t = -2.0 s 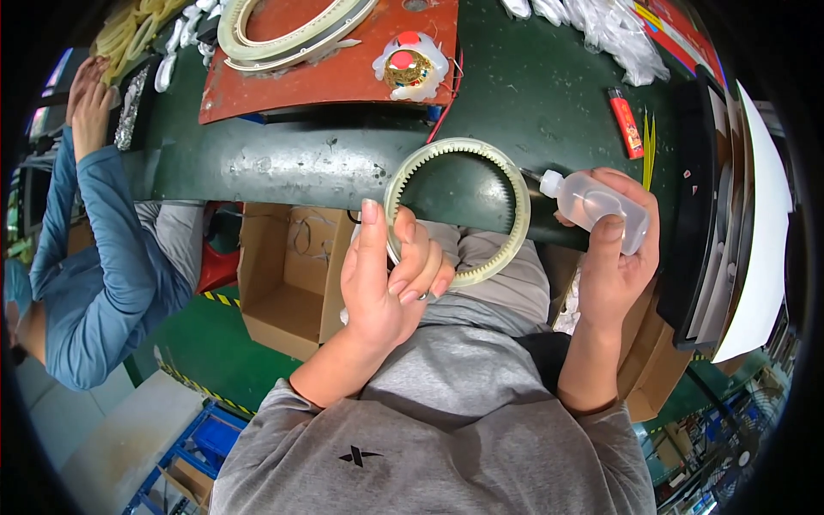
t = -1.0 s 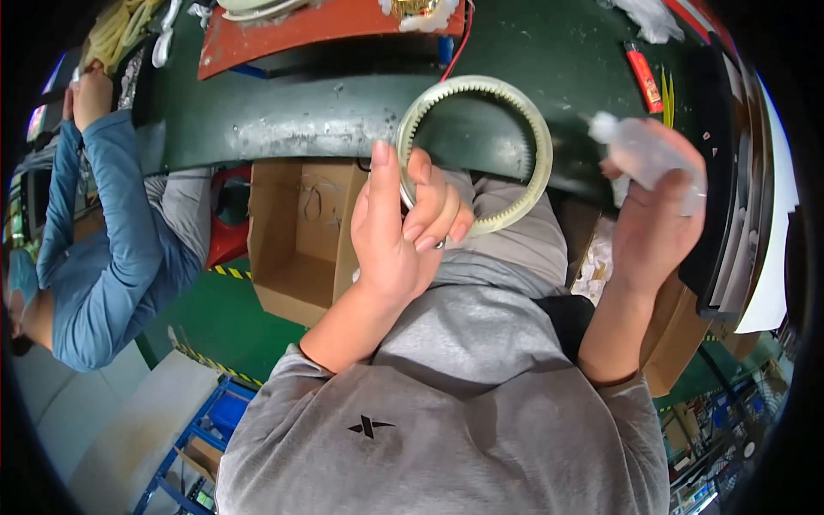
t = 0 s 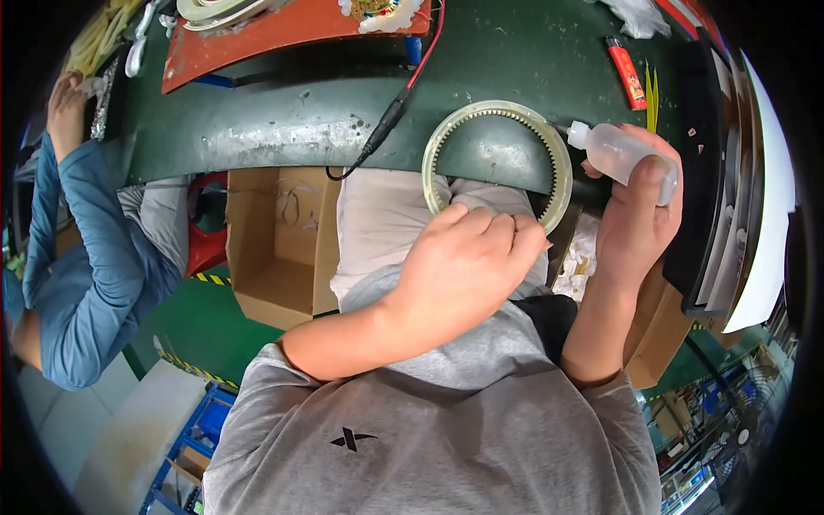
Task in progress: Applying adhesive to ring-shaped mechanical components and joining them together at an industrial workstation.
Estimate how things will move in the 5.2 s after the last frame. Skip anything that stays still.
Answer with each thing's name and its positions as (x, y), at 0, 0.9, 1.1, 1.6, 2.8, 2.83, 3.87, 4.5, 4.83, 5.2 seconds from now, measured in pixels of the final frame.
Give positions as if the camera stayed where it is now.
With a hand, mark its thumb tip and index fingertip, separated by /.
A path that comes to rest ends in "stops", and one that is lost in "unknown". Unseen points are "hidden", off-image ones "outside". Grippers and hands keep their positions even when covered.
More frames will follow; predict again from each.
cream toothed plastic ring: (497, 174) (496, 174) (494, 171) (465, 174) hidden hidden hidden hidden hidden hidden
translucent glue bottle: (626, 158) (627, 157) (652, 152) (570, 36) (579, 36) stops
left hand: (532, 249)/(514, 240) (531, 246)/(514, 235) (530, 244)/(514, 233) (502, 261)/(489, 246) (619, 335)/(633, 321) (585, 321)/(596, 310) (490, 152)/(484, 131) (491, 137)/(477, 124) (499, 147)/(493, 134) (497, 162)/(495, 151)
right hand: (658, 154)/(632, 130) (661, 157)/(628, 127) (687, 165)/(647, 122) (542, 55)/(579, 24) unknown

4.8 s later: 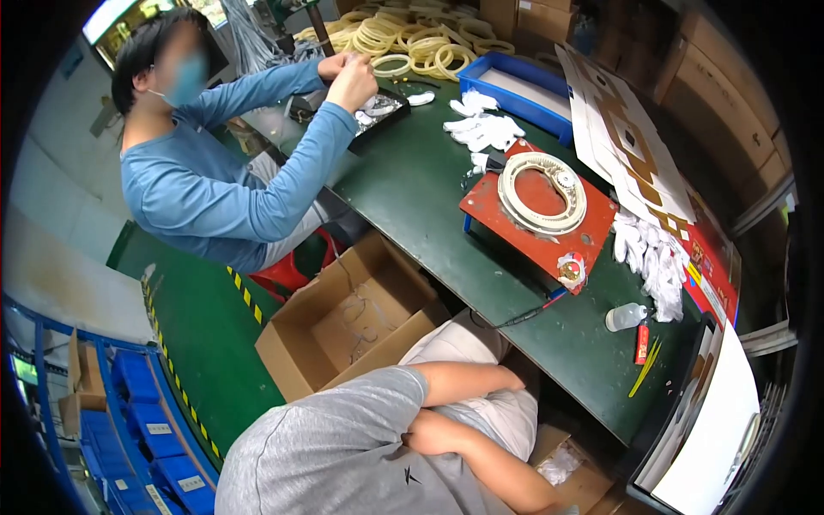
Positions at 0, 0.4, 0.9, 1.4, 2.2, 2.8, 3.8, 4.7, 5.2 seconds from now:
white part in clear plastic bag: hidden hidden hidden hidden hidden hidden hidden (698, 296) (683, 311)
left hand: (531, 373)/(532, 361) (521, 383)/(524, 375) (513, 384)/(515, 374) (521, 378)/(522, 368) (523, 379)/(528, 372) (522, 376)/(528, 369) (521, 385)/(525, 375) (516, 380)/(520, 372) (512, 381)/(518, 372)
right hand: (397, 433)/(384, 422) (399, 444)/(385, 439) (412, 444)/(393, 441) (410, 445)/(393, 441) (399, 441)/(384, 440) (678, 369)/(673, 354) (704, 282)/(701, 276) (714, 286)/(701, 266) (713, 286)/(698, 275)

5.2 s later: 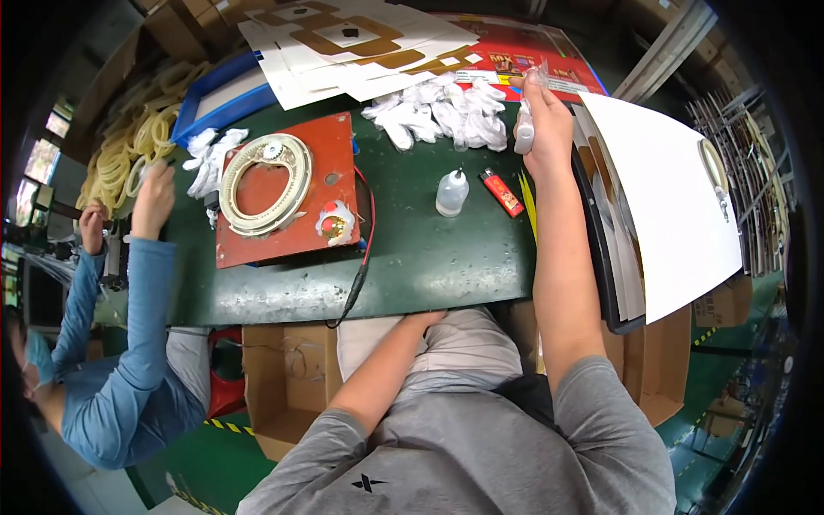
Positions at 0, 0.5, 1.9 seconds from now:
white part in clear plastic bag: (525, 124) (535, 123) (493, 266)
left hand: (448, 303)/(447, 291) (448, 298)/(447, 289) (471, 276)/(481, 273)
right hand: (535, 75)/(512, 79) (535, 78)/(517, 84) (561, 214)/(543, 207)

